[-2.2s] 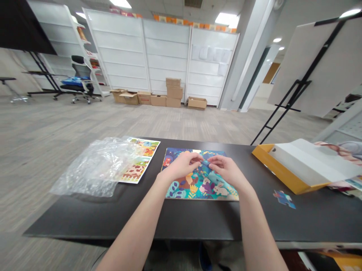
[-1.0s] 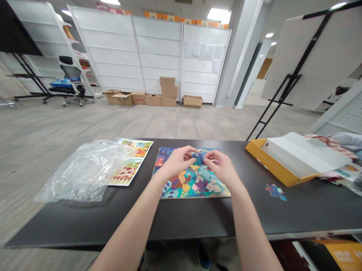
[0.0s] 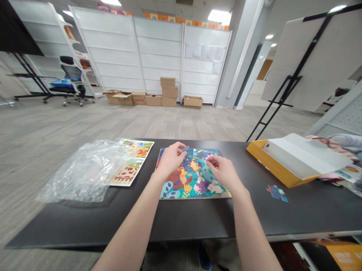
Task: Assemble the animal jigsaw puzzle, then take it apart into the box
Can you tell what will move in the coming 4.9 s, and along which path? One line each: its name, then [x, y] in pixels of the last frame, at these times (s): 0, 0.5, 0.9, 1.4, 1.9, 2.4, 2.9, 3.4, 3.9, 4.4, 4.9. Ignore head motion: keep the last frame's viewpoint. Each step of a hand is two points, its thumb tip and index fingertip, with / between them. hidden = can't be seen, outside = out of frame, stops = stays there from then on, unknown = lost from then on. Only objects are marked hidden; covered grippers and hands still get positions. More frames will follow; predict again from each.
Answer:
dark teal puzzle piece: [188, 153] [190, 155] [195, 156] [196, 157] [196, 158] [198, 158] [194, 155] [197, 159] [196, 157] [199, 156] [200, 142]
left hand: [185, 153]/[186, 150] [188, 156]/[187, 152] [191, 157]/[191, 156] [191, 158]/[193, 154] [192, 158]/[192, 154] [197, 160]/[200, 155] [190, 155]/[193, 152] [194, 163]/[195, 156] [194, 157]/[194, 153] [194, 158]/[194, 154] [194, 143]/[197, 142]
right hand: [208, 163]/[206, 164] [207, 163]/[206, 165] [204, 164]/[204, 165] [202, 163]/[202, 165] [201, 164]/[203, 167] [201, 162]/[200, 163] [206, 160]/[206, 161] [203, 163]/[204, 163] [201, 166]/[200, 158] [200, 162]/[202, 163] [212, 158]/[212, 159]

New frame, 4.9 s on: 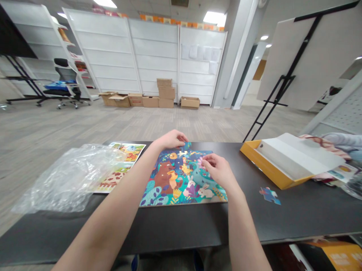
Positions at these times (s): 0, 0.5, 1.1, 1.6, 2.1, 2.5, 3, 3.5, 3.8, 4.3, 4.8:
dark teal puzzle piece: [188, 145] [184, 151] stops
blue and red puzzle piece: [270, 196] [270, 196] [270, 196] [269, 193] [268, 191] [269, 191] [222, 172] [170, 168] [172, 165] [180, 161] [181, 159]
left hand: [185, 146]/[188, 145] [182, 151]/[185, 150] [183, 155]/[184, 152] [184, 154]/[184, 152] [184, 149]/[185, 143] [191, 142]/[193, 132] [180, 164]/[183, 157] [173, 172]/[176, 163] [176, 177]/[179, 163] [181, 170]/[185, 159] [181, 161]/[188, 154]
right hand: [202, 161]/[202, 163] [203, 161]/[203, 163] [202, 162]/[202, 164] [242, 172]/[243, 173] [266, 195]/[269, 189] [264, 194]/[268, 186] [222, 172]/[222, 167] [181, 165]/[184, 164] [183, 163]/[186, 159] [193, 165]/[192, 161] [204, 165]/[203, 163]

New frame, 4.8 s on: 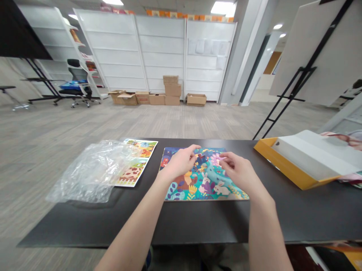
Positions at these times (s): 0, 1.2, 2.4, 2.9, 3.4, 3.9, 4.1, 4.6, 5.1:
blue and red puzzle piece: [199, 156] [196, 158] [202, 163] [202, 163] [202, 163] [202, 163] [202, 163] [202, 163] hidden
yellow box with white lid: [300, 159] [300, 159] [300, 159] [300, 159] [300, 159] [300, 159] [303, 158] [286, 143] [195, 143]
left hand: [195, 158]/[202, 152] [196, 168]/[198, 165] [165, 173]/[162, 168] [165, 173]/[162, 167] [169, 174]/[164, 165] [172, 171]/[168, 165] [172, 171]/[168, 165] [172, 170]/[169, 164] [175, 163]/[171, 141]
right hand: [220, 162]/[218, 160] [203, 174]/[200, 173] [226, 172]/[229, 171] [221, 174]/[228, 171] [227, 171]/[231, 170] [284, 171]/[308, 165] [293, 175]/[301, 174] [300, 164]/[299, 166] [216, 156]/[218, 159]

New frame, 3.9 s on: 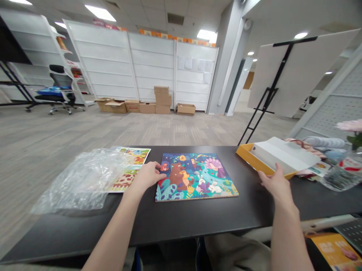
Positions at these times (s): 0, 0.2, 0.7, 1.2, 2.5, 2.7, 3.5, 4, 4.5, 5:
yellow box with white lid: [271, 158] [271, 158] [257, 146] [185, 148] [181, 155] stops
left hand: [164, 175]/[161, 170] [164, 175]/[161, 170] [165, 175]/[162, 169] [167, 166]/[164, 147] [164, 169]/[163, 167] [165, 169]/[164, 160] [171, 199]/[173, 191] [171, 192]/[175, 191] [171, 197]/[175, 189] [168, 197]/[173, 188]
right hand: [258, 169]/[274, 163] [265, 171]/[271, 171] [266, 162]/[267, 163] [203, 158]/[204, 161] [191, 181]/[189, 180] [191, 180]/[189, 180] [186, 180]/[183, 182] [182, 197]/[180, 190] [184, 196]/[184, 193] [184, 194]/[183, 192]

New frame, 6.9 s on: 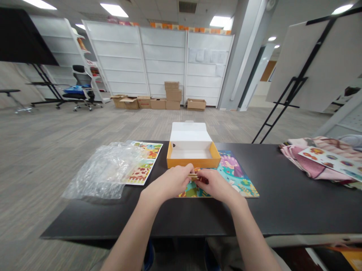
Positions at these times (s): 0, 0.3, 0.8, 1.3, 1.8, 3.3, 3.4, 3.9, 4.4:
yellow box with white lid: [193, 150] [193, 150] [193, 150] [193, 150] [193, 150] [200, 151] [201, 150] [155, 140] [153, 148]
animal puzzle board: [209, 174] [209, 174] [209, 174] [209, 174] [209, 174] [214, 173] [217, 174] [229, 176] [229, 176]
leaf-patterned puzzle pieces: [192, 175] [193, 178] [193, 182] [191, 183] [180, 150] hidden [153, 161] stops
left hand: [188, 177]/[191, 178] [189, 180]/[191, 181] [186, 185]/[191, 184] [186, 184]/[191, 186] [175, 153]/[182, 150] [188, 170]/[183, 166] [188, 168]/[182, 166] [152, 162]/[144, 163] [152, 168]/[142, 171]
right hand: [198, 182]/[197, 185] [199, 183]/[196, 182] [200, 183]/[194, 180] [201, 184]/[193, 184] [199, 182]/[193, 181] [200, 187]/[197, 179] [203, 187]/[199, 179] [202, 187]/[203, 178] [200, 185]/[202, 177]

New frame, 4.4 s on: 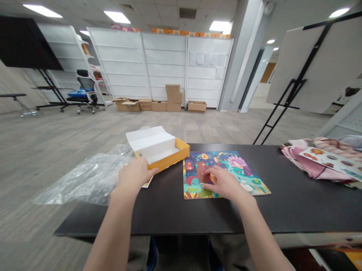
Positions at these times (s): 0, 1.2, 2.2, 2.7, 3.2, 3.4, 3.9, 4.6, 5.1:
reddish-brown puzzle pieces: [201, 176] [207, 177] [210, 176] [210, 176] [211, 178] [211, 177] [167, 150] [166, 161] [166, 161]
left hand: [157, 168]/[147, 171] [199, 173]/[194, 170] [197, 172]/[195, 163] [211, 183]/[214, 176] [208, 184]/[212, 182] [211, 183]/[211, 180] [166, 152]/[165, 151] [199, 185]/[203, 174] [201, 185]/[202, 174]
right hand: [203, 185]/[204, 177] [207, 187]/[210, 178] [214, 183]/[209, 174] [215, 183]/[210, 174] [221, 186]/[215, 178] [220, 186]/[214, 175] [212, 176]/[210, 175] [205, 184]/[203, 177] [206, 185]/[206, 176]

